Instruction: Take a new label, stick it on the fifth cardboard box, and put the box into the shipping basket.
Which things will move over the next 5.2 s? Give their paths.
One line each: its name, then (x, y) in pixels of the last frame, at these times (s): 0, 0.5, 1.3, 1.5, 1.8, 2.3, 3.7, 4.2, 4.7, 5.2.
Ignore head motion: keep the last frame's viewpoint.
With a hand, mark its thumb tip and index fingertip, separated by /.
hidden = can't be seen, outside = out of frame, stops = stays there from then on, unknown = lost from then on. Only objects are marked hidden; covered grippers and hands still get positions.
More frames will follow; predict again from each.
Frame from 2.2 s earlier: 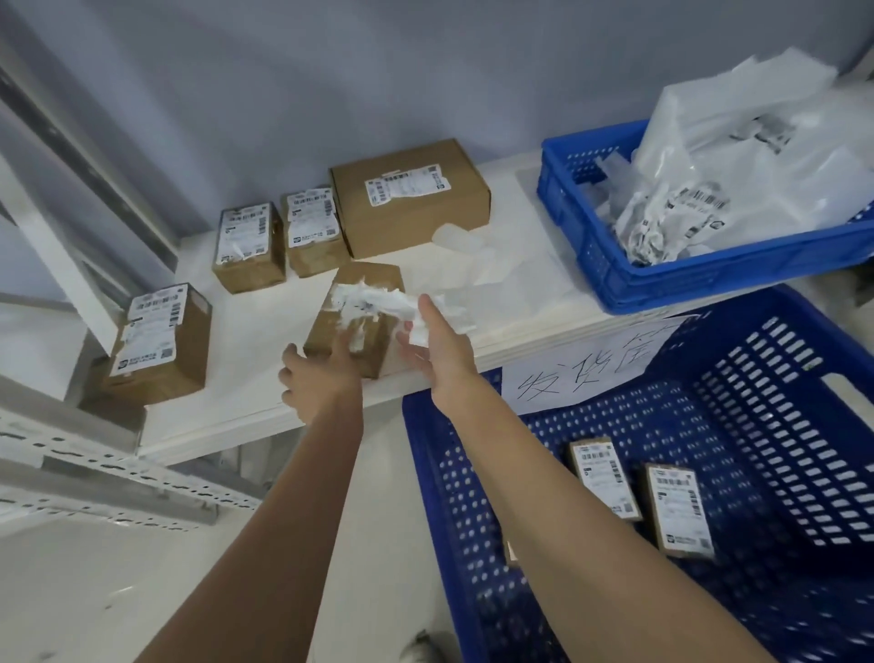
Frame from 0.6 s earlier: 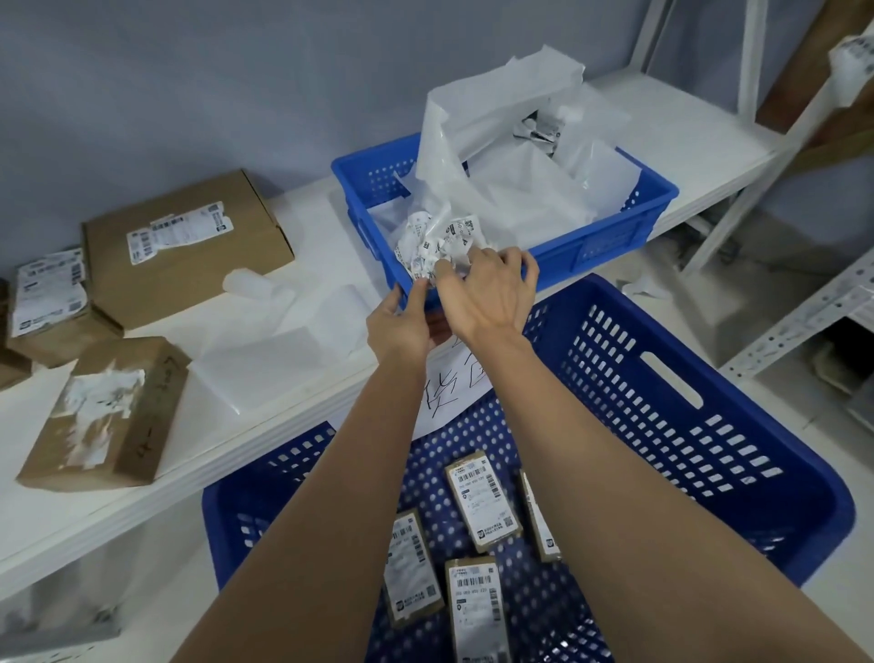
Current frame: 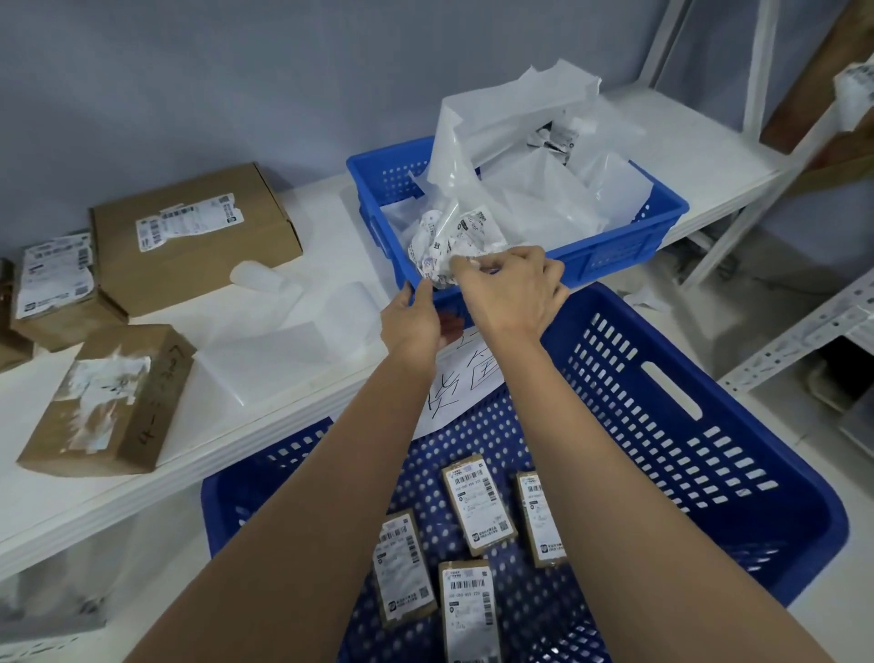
new white shipping label: hidden hidden hidden hidden hidden hidden (295, 328) (348, 268) (305, 271) (266, 293)
translucent label backing paper: (287, 350) (287, 350) (287, 350) (282, 340) (271, 324) (176, 338) (172, 303) (201, 293) (191, 284) (214, 310)
left hand: (430, 284)/(427, 285) (423, 304)/(436, 280) (255, 388)/(222, 372) (257, 387)/(236, 369) (211, 361)/(192, 359) (279, 369)/(274, 344) (218, 339)/(219, 329) (259, 337)/(209, 347) (271, 322)/(248, 288) (256, 297)/(262, 310)
right hand: (467, 256)/(472, 265) (454, 239)/(493, 225) (309, 373)/(333, 320) (317, 385)/(335, 342) (346, 357)/(365, 316) (276, 360)/(235, 349) (345, 343)/(336, 343) (411, 275)/(400, 271) (331, 267)/(328, 264) (304, 310)/(295, 308)

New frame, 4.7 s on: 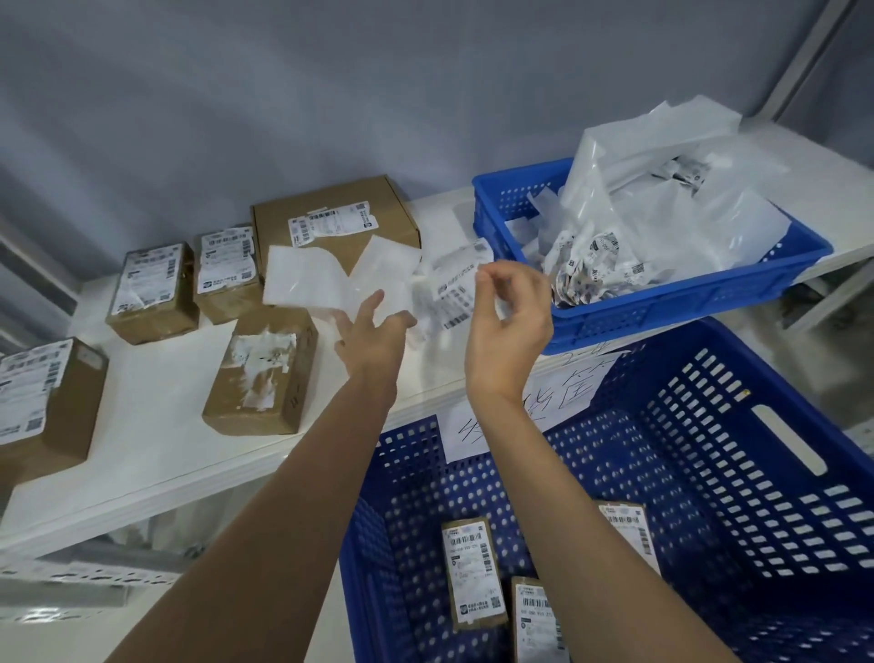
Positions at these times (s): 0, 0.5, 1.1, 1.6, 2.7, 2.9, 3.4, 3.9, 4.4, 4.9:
new white shipping label: (462, 278) (422, 294) (327, 289) (229, 354) (237, 364) (234, 367) (226, 357) (234, 353) (238, 358) (243, 365)
translucent label backing paper: (348, 279) (371, 307) stops
left hand: (409, 320)/(389, 288) (411, 296)/(412, 308) (308, 311)/(316, 321) (199, 366)/(209, 374) (217, 384)/(212, 389) (232, 384)/(212, 396) (237, 378)/(194, 336) (234, 368)/(220, 333) (236, 371)/(212, 340) (232, 373)/(230, 415)
right hand: (486, 276)/(483, 273) (458, 312)/(450, 309) (370, 315)/(374, 326) (267, 365)/(266, 377) (279, 379)/(293, 381) (273, 381)/(314, 374) (255, 374)/(238, 332) (251, 354)/(257, 319) (264, 360)/(280, 322) (249, 385)/(288, 380)

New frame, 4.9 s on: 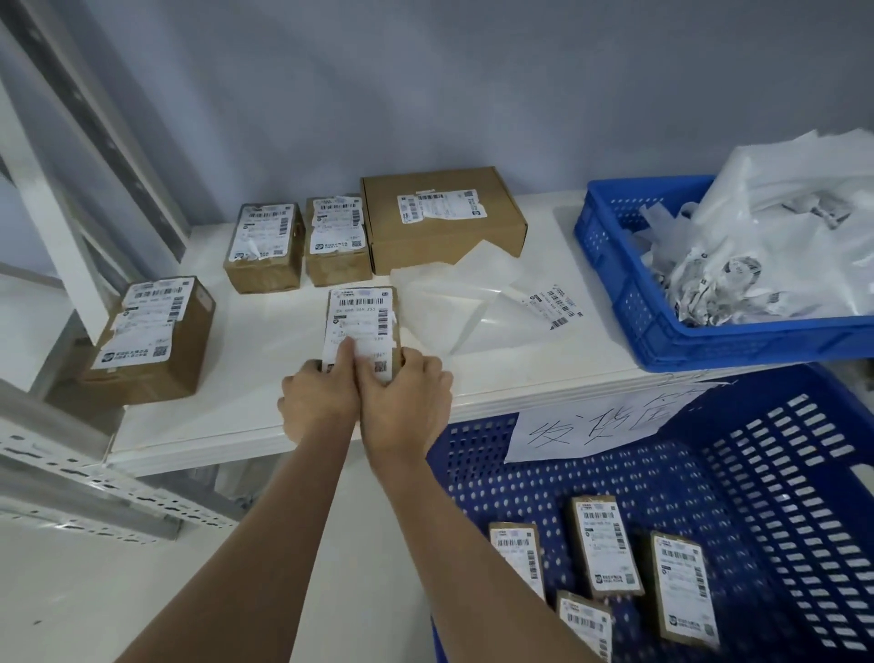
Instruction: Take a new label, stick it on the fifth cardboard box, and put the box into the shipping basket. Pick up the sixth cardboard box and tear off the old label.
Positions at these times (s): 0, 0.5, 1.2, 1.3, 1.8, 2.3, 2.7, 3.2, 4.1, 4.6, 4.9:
small cardboard box with torn label residue: (361, 335) (354, 320) (661, 388) (692, 406) (678, 507) (628, 535) stops
new white shipping label: (359, 329) (348, 314) (634, 375) (665, 392) (664, 497) (623, 529) (622, 538) (629, 538) stops
small brown cardboard box: (150, 339) (150, 339) (150, 339) (150, 339) (150, 339) (150, 339) (150, 339) (150, 339) (181, 331) (260, 329) (303, 395)
worn white shipping label: (143, 321) (143, 321) hidden hidden hidden hidden hidden hidden (143, 319) (210, 314) (224, 415)
left hand: (342, 335)/(326, 376) (338, 332)/(310, 360) (655, 397)/(620, 439) (687, 415)/(653, 451) (673, 514)/(655, 543) (622, 541)/(594, 549) (611, 554)/(601, 563) (582, 460)/(578, 480) (140, 348)/(91, 377) (198, 354)/(170, 364) (220, 476)/(176, 475)
right hand: (363, 349)/(393, 351) (364, 346)/(391, 318) (679, 427)/(692, 416) (712, 443)/(726, 436) (698, 540)/(711, 541) (640, 560)/(651, 563) (641, 575)/(656, 584) (654, 481)/(653, 493) (161, 345)/(194, 375) (217, 352)/(257, 381) (245, 487)/(281, 508)

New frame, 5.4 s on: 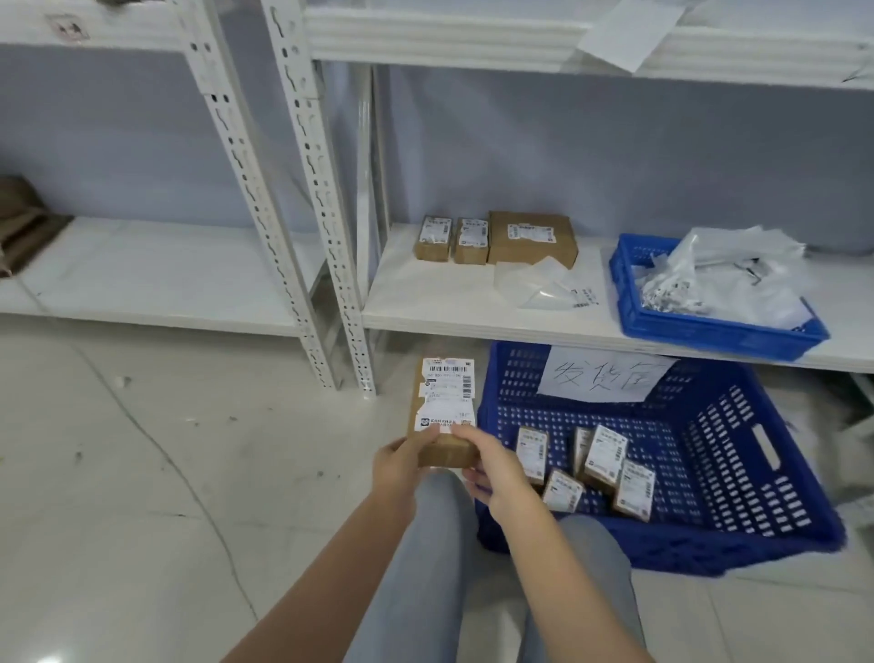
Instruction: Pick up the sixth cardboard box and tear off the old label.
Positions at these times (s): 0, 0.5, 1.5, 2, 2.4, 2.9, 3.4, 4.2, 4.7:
small brown cardboard box: (445, 409) (413, 478) (415, 460) stops
worn white shipping label: (447, 394) (421, 453) (422, 441) (422, 440) (423, 440) (422, 439) (425, 432) (426, 436) (427, 442)
left hand: (443, 428)/(442, 437) (411, 495)/(392, 482) (396, 523)/(390, 495) (407, 506)/(385, 487) (408, 504)/(385, 486) (409, 502)/(384, 486) (408, 504)/(387, 489) (412, 501)/(388, 486) (415, 496)/(389, 484)
right hand: (450, 425)/(460, 439) (426, 491)/(430, 497) (402, 487)/(401, 486) (418, 466)/(410, 465) (414, 483)/(414, 483) (412, 470)/(419, 470) (401, 459)/(410, 459) (412, 452)/(413, 470) (420, 478)/(421, 488)

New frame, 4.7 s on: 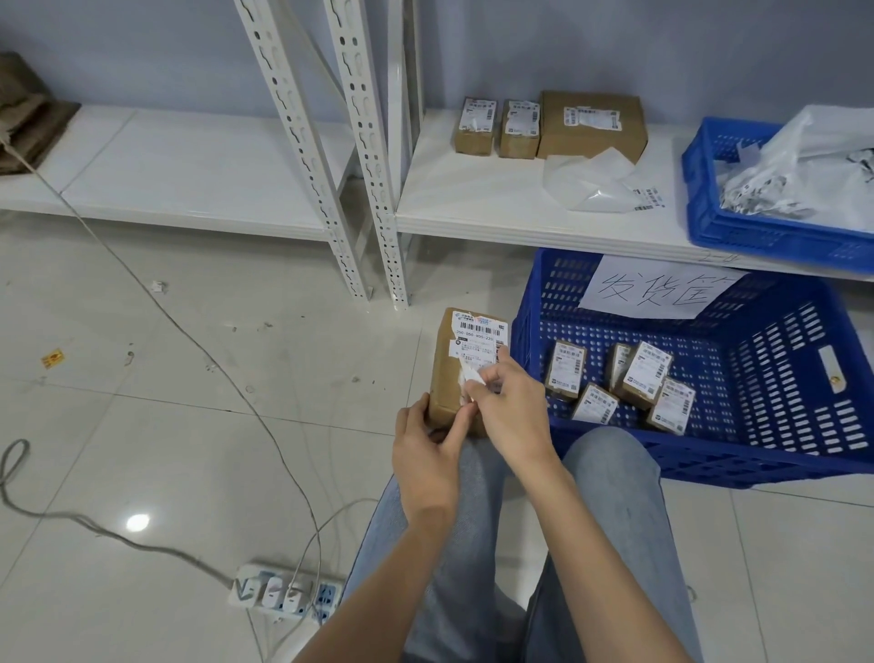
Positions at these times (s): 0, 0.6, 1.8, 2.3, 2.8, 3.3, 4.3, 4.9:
right hand: (469, 385)/(470, 394) (477, 357)/(476, 365) (478, 389)/(491, 388) (498, 374)/(497, 380) (474, 390)/(490, 388) (492, 377)/(494, 378) (502, 368)/(498, 373) (503, 367)/(501, 374)

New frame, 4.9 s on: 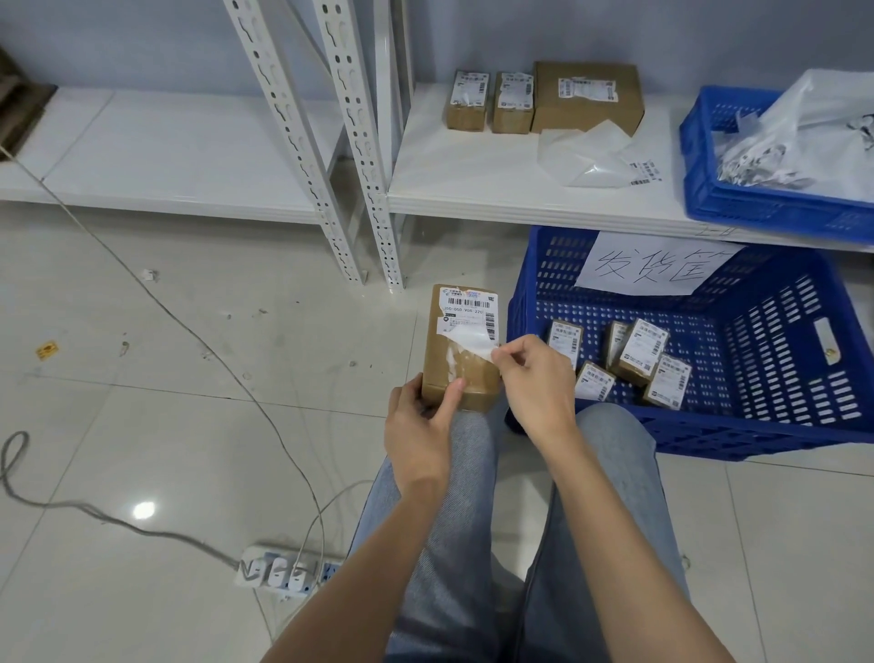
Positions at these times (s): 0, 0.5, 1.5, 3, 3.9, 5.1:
worn white shipping label: (467, 321) (466, 315) (461, 312) (459, 311) (467, 301) (467, 299)
right hand: (498, 345)/(497, 352) (451, 322)/(474, 313) (446, 321)/(450, 323) (442, 328)/(440, 327) (447, 293)/(468, 298) (458, 304)/(454, 311)

